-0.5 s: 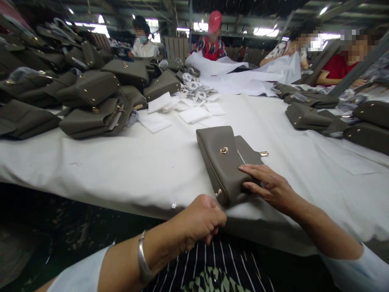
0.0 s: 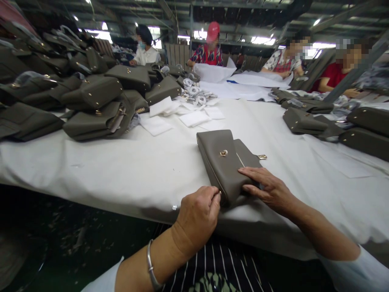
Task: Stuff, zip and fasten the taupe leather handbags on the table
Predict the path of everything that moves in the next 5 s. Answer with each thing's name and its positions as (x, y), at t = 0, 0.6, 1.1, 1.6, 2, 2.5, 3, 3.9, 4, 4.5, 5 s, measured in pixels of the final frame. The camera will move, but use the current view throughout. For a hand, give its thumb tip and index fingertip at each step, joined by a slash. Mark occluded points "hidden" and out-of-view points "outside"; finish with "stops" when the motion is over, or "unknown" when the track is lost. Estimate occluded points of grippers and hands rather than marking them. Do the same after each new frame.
left hand: (218, 197)/(222, 195) (221, 223)/(222, 231) (214, 200)/(213, 198) (214, 197)/(212, 203) (214, 202)/(216, 207) (212, 197)/(213, 201) (210, 193)/(208, 194) (208, 195)/(210, 198) (212, 195)/(210, 198) (210, 194)/(210, 197) (212, 193)/(211, 195)

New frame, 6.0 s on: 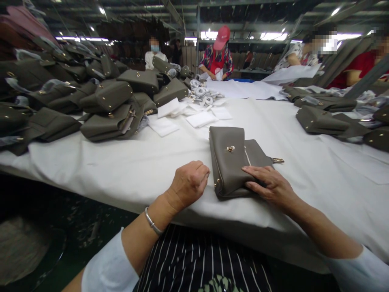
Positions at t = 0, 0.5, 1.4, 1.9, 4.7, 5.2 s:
taupe leather handbag with gold clasp: (236, 161) (235, 160) (229, 160) (228, 159) (238, 160) (238, 160)
left hand: (207, 174)/(208, 176) (210, 185)/(213, 188) (130, 191)/(127, 197) (151, 188)/(153, 187) outside unknown
right hand: (249, 181)/(242, 170) (249, 182)/(243, 169) (252, 185)/(247, 169) (258, 185)/(251, 169) outside/(6, 287) unknown

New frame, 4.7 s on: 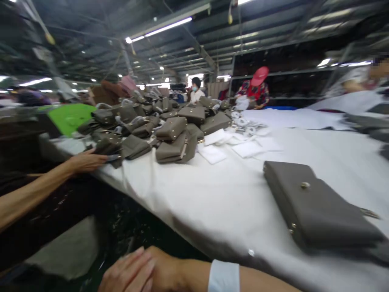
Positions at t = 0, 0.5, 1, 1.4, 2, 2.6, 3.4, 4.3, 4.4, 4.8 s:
taupe leather handbag with gold clasp: (316, 204) (316, 204) (316, 208) (309, 213) (315, 219) (312, 218) stops

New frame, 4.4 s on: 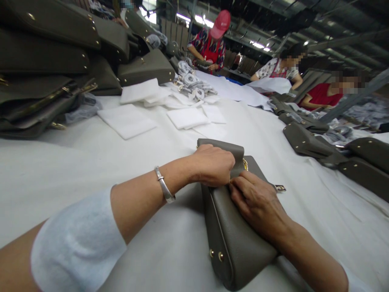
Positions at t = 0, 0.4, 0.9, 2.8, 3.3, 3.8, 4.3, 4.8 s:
right hand: (232, 185)/(232, 193) (235, 182)/(234, 189) (237, 183)/(232, 184) (231, 184)/(230, 191) (232, 181)/(233, 191) (233, 182)/(238, 194) (232, 182)/(236, 193) (235, 185)/(234, 191)

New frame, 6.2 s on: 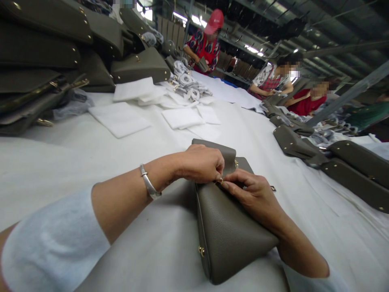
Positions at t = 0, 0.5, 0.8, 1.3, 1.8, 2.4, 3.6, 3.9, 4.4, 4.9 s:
left hand: (218, 176)/(218, 179) (217, 176)/(217, 179) (218, 177)/(219, 180) (217, 177)/(218, 180) (217, 177)/(218, 181) (216, 178)/(214, 182) (218, 178)/(210, 182) (218, 173)/(215, 179) stops

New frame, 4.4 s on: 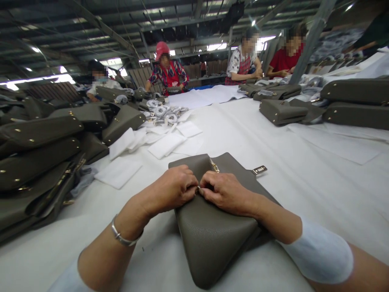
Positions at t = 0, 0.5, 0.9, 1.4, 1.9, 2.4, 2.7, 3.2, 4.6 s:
taupe leather handbag with gold clasp: (219, 215) (219, 214) (218, 215) (219, 214) (218, 214) (219, 214) (219, 213) (220, 211) (206, 214)
left hand: (196, 188)/(196, 193) (195, 187)/(194, 193) (194, 188)/(193, 193) (196, 189)/(194, 197) (195, 190)/(195, 194) (195, 189)/(194, 195) (198, 189)/(194, 192) (188, 179)/(192, 179) (184, 196)/(188, 191)

